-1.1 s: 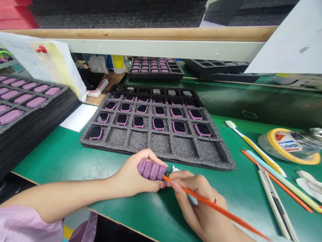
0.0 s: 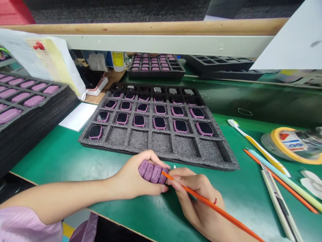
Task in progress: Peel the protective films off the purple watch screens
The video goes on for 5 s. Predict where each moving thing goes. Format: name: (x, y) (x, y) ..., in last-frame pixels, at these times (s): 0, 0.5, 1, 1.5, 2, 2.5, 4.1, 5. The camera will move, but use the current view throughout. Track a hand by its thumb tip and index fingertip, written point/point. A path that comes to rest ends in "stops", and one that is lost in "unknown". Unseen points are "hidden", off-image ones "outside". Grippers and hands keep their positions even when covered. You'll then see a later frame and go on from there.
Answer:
orange plastic pry stick: (214, 206) (216, 206) (209, 216) (280, 194) (227, 191) (216, 216) stops
small white wipe: (193, 194) (195, 195) (178, 172) (188, 180) (188, 180) (183, 186) (182, 177) (240, 179)
white and yellow toothbrush: (258, 146) (258, 146) (258, 146) (258, 146) (258, 146) (258, 146) (258, 146) (249, 139)
purple smartwatch body: (163, 175) (163, 174) (164, 176) (164, 177) (162, 176) (162, 176) (164, 177) (155, 171)
purple smartwatch body: (156, 173) (157, 172) (157, 174) (156, 174) (154, 173) (155, 173) (156, 174) (146, 170)
purple smartwatch body: (149, 171) (150, 170) (149, 172) (149, 172) (148, 170) (148, 171) (149, 171) (137, 169)
purple smartwatch body: (143, 168) (144, 167) (143, 169) (143, 169) (142, 167) (142, 168) (143, 168) (130, 166)
left hand: (171, 193)/(162, 170) (170, 192)/(162, 169) (170, 191)/(161, 169) (170, 194)/(161, 169) (167, 193)/(163, 168) (168, 195)/(165, 167) (169, 194)/(162, 171) (163, 190)/(154, 164)
right hand: (174, 182)/(176, 188) (177, 185)/(179, 194) (176, 185)/(178, 198) (208, 167)/(209, 179) (206, 179)/(212, 173) (176, 181)/(171, 179) (179, 174)/(173, 173) (247, 139)/(250, 142)

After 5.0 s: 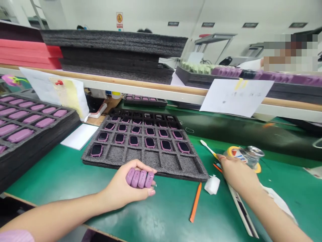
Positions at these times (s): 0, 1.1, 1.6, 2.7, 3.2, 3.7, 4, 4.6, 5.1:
white and yellow toothbrush: (215, 155) hidden (204, 165) stops
purple smartwatch body: (149, 179) (148, 184) (147, 189) (156, 179) (147, 180) (150, 181) (149, 179) (150, 179) (147, 180)
purple smartwatch body: (142, 179) (141, 183) (138, 187) (149, 177) (141, 178) (143, 180) (143, 180) (145, 179) (140, 179)
purple smartwatch body: (136, 178) (133, 182) (130, 187) (142, 176) (134, 176) (137, 181) (137, 182) (140, 182) (132, 180)
purple smartwatch body: (130, 176) (127, 181) (123, 186) (134, 176) (127, 175) (129, 183) (130, 184) (133, 186) (124, 182)
left hand: (156, 193)/(149, 174) (155, 207)/(149, 178) (153, 220)/(146, 179) (154, 209)/(140, 144) (156, 206)/(151, 181) (151, 194)/(152, 170) (151, 191)/(154, 173) (150, 186)/(153, 172) (151, 196)/(149, 169)

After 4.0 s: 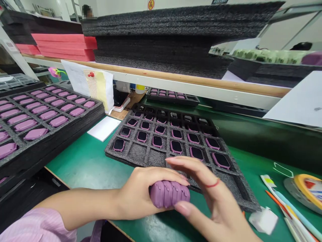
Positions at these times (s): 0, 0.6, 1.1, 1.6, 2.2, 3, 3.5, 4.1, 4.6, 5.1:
purple smartwatch body: (185, 195) (184, 194) (182, 196) (183, 200) (171, 180) (172, 189) (173, 189) (170, 189) (176, 187) (228, 182)
purple smartwatch body: (176, 194) (177, 192) (173, 192) (173, 194) (159, 180) (157, 185) (159, 186) (160, 180) (160, 186) (167, 179)
purple smartwatch body: (168, 194) (169, 194) (162, 190) (163, 192) (152, 179) (151, 183) (152, 183) (154, 174) (154, 183) (156, 176)
purple smartwatch body: (158, 194) (160, 196) (153, 190) (153, 193) (146, 177) (145, 179) (146, 180) (149, 171) (148, 178) (148, 174)
clear protective film: hidden hidden hidden hidden (172, 178) (213, 160) hidden hidden hidden hidden
left hand: (185, 210)/(190, 187) (181, 201)/(185, 185) (184, 215)/(184, 183) (180, 221)/(190, 184) (162, 166)/(178, 171) (160, 168)/(183, 180) (160, 171)/(181, 178) (170, 178)/(177, 177) (166, 173)/(183, 182) (171, 170)/(176, 170)
right hand: (173, 190)/(171, 162) (170, 189)/(161, 164) (185, 189)/(177, 166) (196, 213)/(208, 201) (176, 185)/(179, 188) (231, 176)/(231, 180) unknown

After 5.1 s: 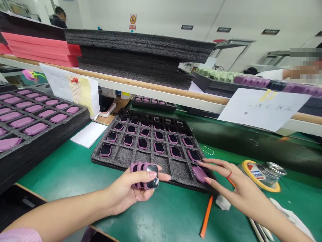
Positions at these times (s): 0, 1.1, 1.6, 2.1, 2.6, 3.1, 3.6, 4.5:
purple smartwatch body: (151, 176) (149, 183) (151, 183) (151, 183) (155, 184) (180, 169) (179, 168) (177, 167)
purple smartwatch body: (141, 175) (138, 183) (139, 184) (141, 183) (141, 178) (142, 179) (149, 178) (152, 183)
purple smartwatch body: (135, 175) (133, 183) (133, 184) (135, 179) (134, 178) (133, 177) (138, 182) (140, 185)
clear protective film: (152, 176) (177, 153) hidden hidden hidden hidden hidden hidden
clear protective film: hidden hidden hidden hidden hidden (142, 179) (149, 177) (167, 166)
left hand: (154, 168)/(159, 168) (145, 159)/(164, 179) (146, 160)/(162, 180) (149, 165)/(156, 180) (151, 163)/(155, 185) (150, 162)/(152, 176) (148, 158)/(158, 178) (146, 158)/(167, 179)
right hand: (203, 177)/(196, 165) (195, 151)/(194, 159) unknown

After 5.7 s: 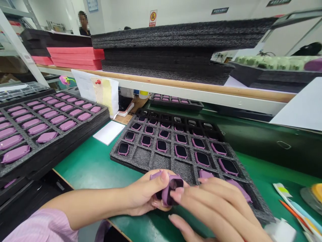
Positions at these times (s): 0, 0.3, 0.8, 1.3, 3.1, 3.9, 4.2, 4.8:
purple smartwatch body: (173, 190) (177, 193) (191, 168) hidden (186, 174) stops
purple smartwatch body: (157, 186) (160, 190) (159, 180) (166, 186) (174, 188) (176, 164) (161, 164) (160, 161)
left hand: (168, 170)/(181, 189) (170, 164)/(178, 187) (168, 155)/(167, 179) (168, 159)/(176, 185) (168, 164)/(181, 186) (158, 148)/(158, 160) (154, 146)/(156, 155) (165, 171)/(164, 155)
right hand: (175, 213)/(171, 190) (171, 200)/(175, 177) (189, 174)/(188, 161) (170, 203)/(174, 192) (174, 208)/(171, 184) (170, 171)/(172, 155) (172, 170)/(172, 154) (184, 165)/(181, 157)

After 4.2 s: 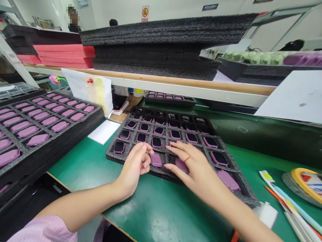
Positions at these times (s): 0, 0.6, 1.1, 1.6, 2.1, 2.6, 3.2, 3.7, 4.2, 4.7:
purple smartwatch body: (174, 144) (174, 144) (180, 144) (199, 150) (221, 153) (242, 158) (191, 187) (217, 193) (203, 189) (205, 192)
purple smartwatch body: hidden hidden hidden (192, 150) (214, 153) (227, 153) (179, 175) (198, 185) (191, 189) (193, 191)
purple smartwatch body: (219, 158) (219, 158) (217, 157) (214, 156) (212, 156) (222, 153) (173, 173) (187, 181) (181, 185) (183, 187)
purple smartwatch body: (119, 147) (119, 147) (123, 138) (118, 148) (120, 145) (121, 144) (163, 166) (169, 176) (167, 180) (167, 182)
purple smartwatch body: (125, 134) (125, 134) (125, 134) (125, 134) (125, 134) (125, 134) (167, 167) (176, 176) (172, 183) (173, 184)
left hand: (148, 143)/(151, 151) (160, 167)/(159, 151) (133, 136)/(130, 140) (156, 161)/(158, 154) (125, 143)/(123, 144) (131, 151)/(126, 147) (170, 140)/(193, 169) (181, 161)/(183, 173) (213, 232)/(203, 178) (210, 228)/(203, 179)
right hand: (167, 165)/(166, 150) (178, 160)/(175, 152) (177, 144)/(175, 134) (194, 149)/(191, 140) (211, 152)/(208, 144) (217, 156)/(217, 144) (177, 177)/(173, 155) (169, 185)/(190, 138) (169, 203)/(187, 141) (170, 204)/(188, 141)

